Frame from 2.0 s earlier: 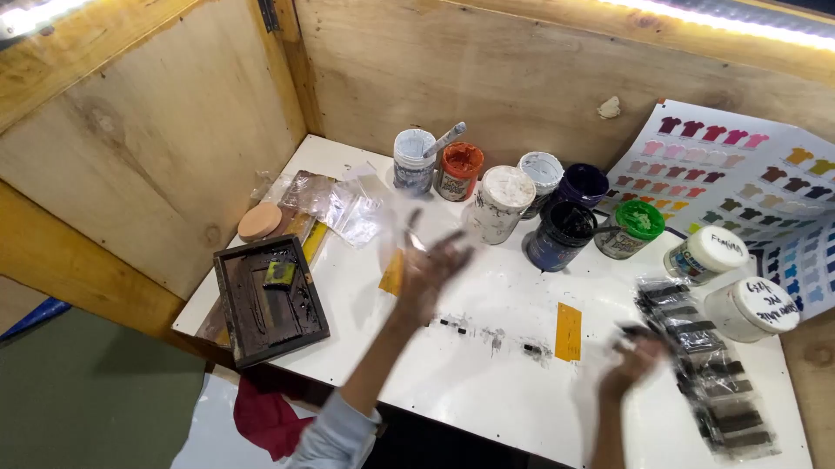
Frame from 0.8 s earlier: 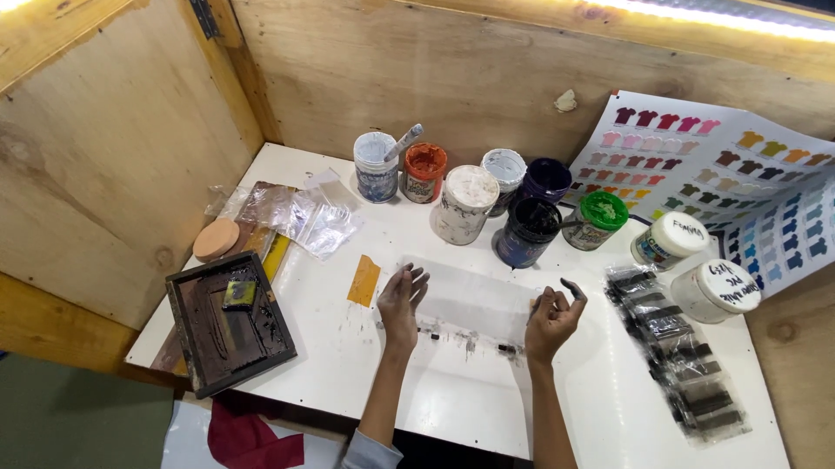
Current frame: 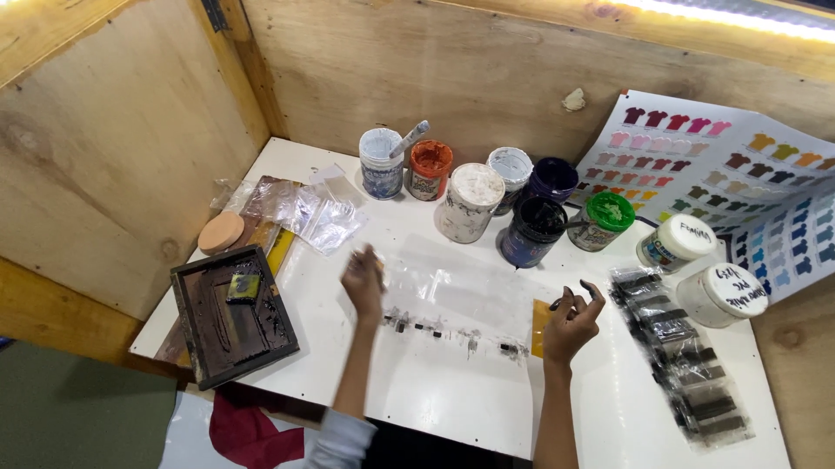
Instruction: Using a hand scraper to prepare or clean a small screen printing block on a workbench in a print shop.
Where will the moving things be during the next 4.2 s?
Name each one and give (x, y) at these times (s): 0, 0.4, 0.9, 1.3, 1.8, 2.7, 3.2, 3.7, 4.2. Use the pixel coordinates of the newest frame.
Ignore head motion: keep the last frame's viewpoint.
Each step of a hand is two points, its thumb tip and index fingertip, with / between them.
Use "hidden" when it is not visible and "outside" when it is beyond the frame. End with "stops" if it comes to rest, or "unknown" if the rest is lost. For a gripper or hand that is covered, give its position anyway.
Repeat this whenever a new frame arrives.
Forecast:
long clear plastic strip: (463, 293) (466, 308) (459, 309) (464, 307) (462, 302) (452, 309) stops
clear plastic sheet: (389, 270) (277, 185) (301, 173) stops
left hand: (371, 245)/(370, 263) (254, 186)/(236, 187) (409, 272)/(396, 253) (412, 282)/(402, 276) (401, 275)/(393, 265) (388, 286)/(390, 278) (384, 284)/(385, 278) stops
right hand: (569, 289)/(582, 285) (546, 293)/(557, 284) (537, 290)/(548, 283) (536, 290)/(545, 282) (544, 289)/(551, 283) (521, 296)/(534, 287) stops

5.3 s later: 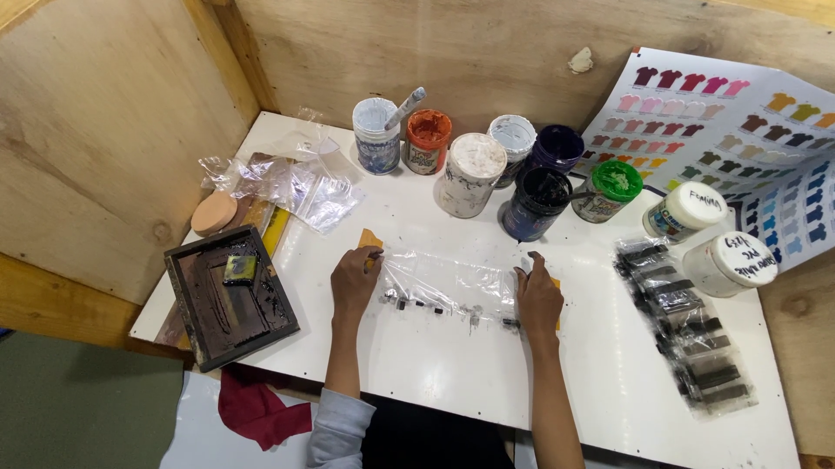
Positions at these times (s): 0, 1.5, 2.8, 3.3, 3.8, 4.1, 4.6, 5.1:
dark wooden screen printing frame: (231, 297) (231, 297) (231, 297) (231, 297) (231, 297) (231, 297) (234, 297) (279, 286)
long clear plastic strip: (449, 283) (450, 282) (449, 290) (449, 283) (446, 285) (434, 311) stops
left hand: (379, 261)/(378, 254) (378, 260)/(380, 254) (448, 297)/(429, 268) (401, 296)/(379, 272) (441, 290)/(424, 267) (387, 289)/(360, 263) (260, 354)/(217, 339) (298, 350)/(257, 337)
right hand: (518, 270)/(532, 258) (521, 270)/(538, 258) (496, 282)/(507, 262) (537, 300)/(549, 280) (488, 273)/(492, 254) (535, 286)/(551, 268) (557, 292)/(565, 276) (560, 293)/(561, 278)

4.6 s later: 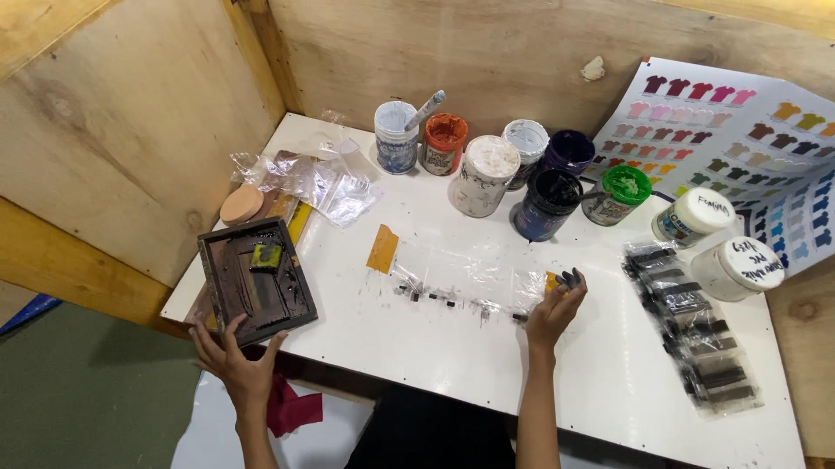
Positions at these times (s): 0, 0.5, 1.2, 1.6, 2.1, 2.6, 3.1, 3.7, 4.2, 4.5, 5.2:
dark wooden screen printing frame: (258, 281) (301, 274) (518, 280) (524, 284) (525, 288) (523, 290) stops
small yellow ink-stained scraper: (266, 257) (266, 257) (266, 257) (266, 257) (266, 257) (266, 257) (266, 257) (266, 257) (528, 295) (524, 299) (517, 321)
left hand: (281, 335)/(243, 318) (317, 334)/(279, 320) (513, 335)/(494, 324) (516, 338)/(502, 327) (516, 339)/(505, 330) stops
right hand: (566, 287)/(574, 272) (570, 288)/(570, 274) (568, 319)/(556, 314) (560, 320)/(558, 320) (563, 324)/(563, 324) (559, 325)/(563, 326) (558, 327)/(562, 326) (556, 310)/(566, 303) (536, 285)/(550, 273) (537, 284)/(553, 270) (534, 295)/(547, 283)

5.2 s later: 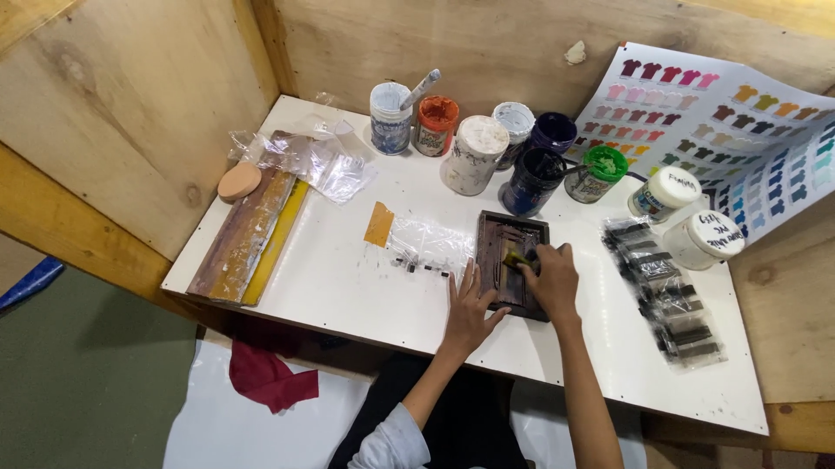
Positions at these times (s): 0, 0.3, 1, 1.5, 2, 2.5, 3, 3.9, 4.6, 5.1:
small yellow ink-stained scraper: (517, 259) (511, 272) (527, 232) (530, 227) (527, 224) (527, 225) (521, 229) (507, 276) (531, 227) (516, 228)
right hand: (522, 266)/(535, 255) (524, 280)/(524, 276) (534, 236)/(539, 230) (535, 233)/(543, 228) (531, 228)/(535, 224) (532, 231)/(532, 227) (532, 233)/(529, 230) (529, 284)/(521, 282) (534, 237)/(541, 232) (523, 234)/(525, 231)

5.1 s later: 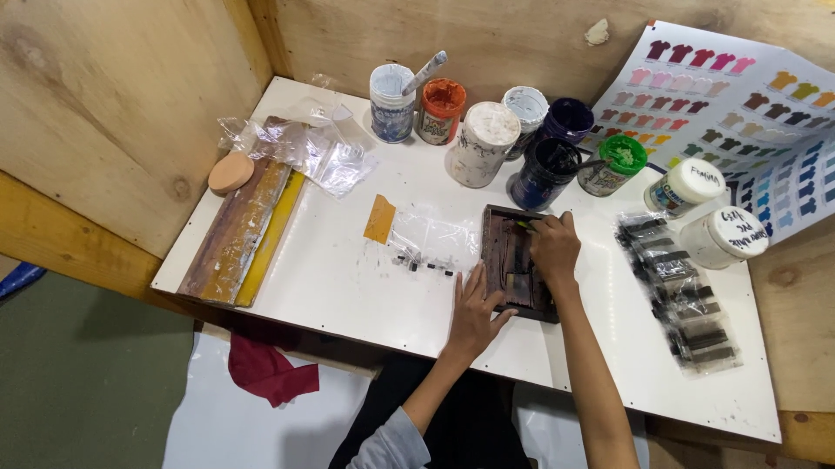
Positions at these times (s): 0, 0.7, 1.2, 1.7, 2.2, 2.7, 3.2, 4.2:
small yellow ink-stained scraper: (524, 227) (508, 242) (510, 279) (530, 223) (526, 227) (517, 263) (513, 283) (522, 241)
right hand: (531, 230)/(533, 226) (527, 246)/(517, 242) (532, 285)/(521, 281) (542, 228)/(538, 223) (539, 232)/(535, 228) (536, 269)/(529, 266) (533, 289)/(525, 283) (533, 251)/(529, 245)

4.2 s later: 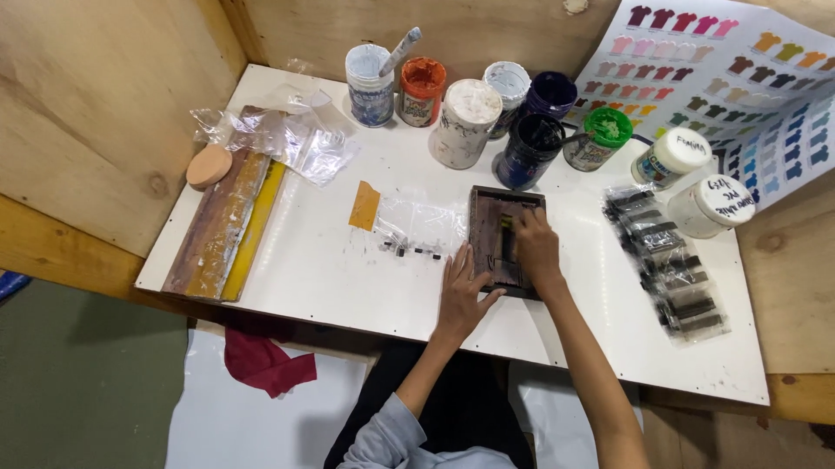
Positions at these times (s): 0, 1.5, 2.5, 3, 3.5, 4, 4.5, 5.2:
small yellow ink-stained scraper: (509, 220) (503, 263) (507, 213) (507, 212) (503, 246) (501, 269) (508, 264) (507, 222)
right hand: (520, 229)/(516, 223) (517, 262)/(512, 257) (519, 221)/(518, 209) (521, 211)/(518, 209) (519, 249)/(512, 247) (521, 268)/(512, 266) (517, 266)/(517, 259) (506, 223)/(520, 213)

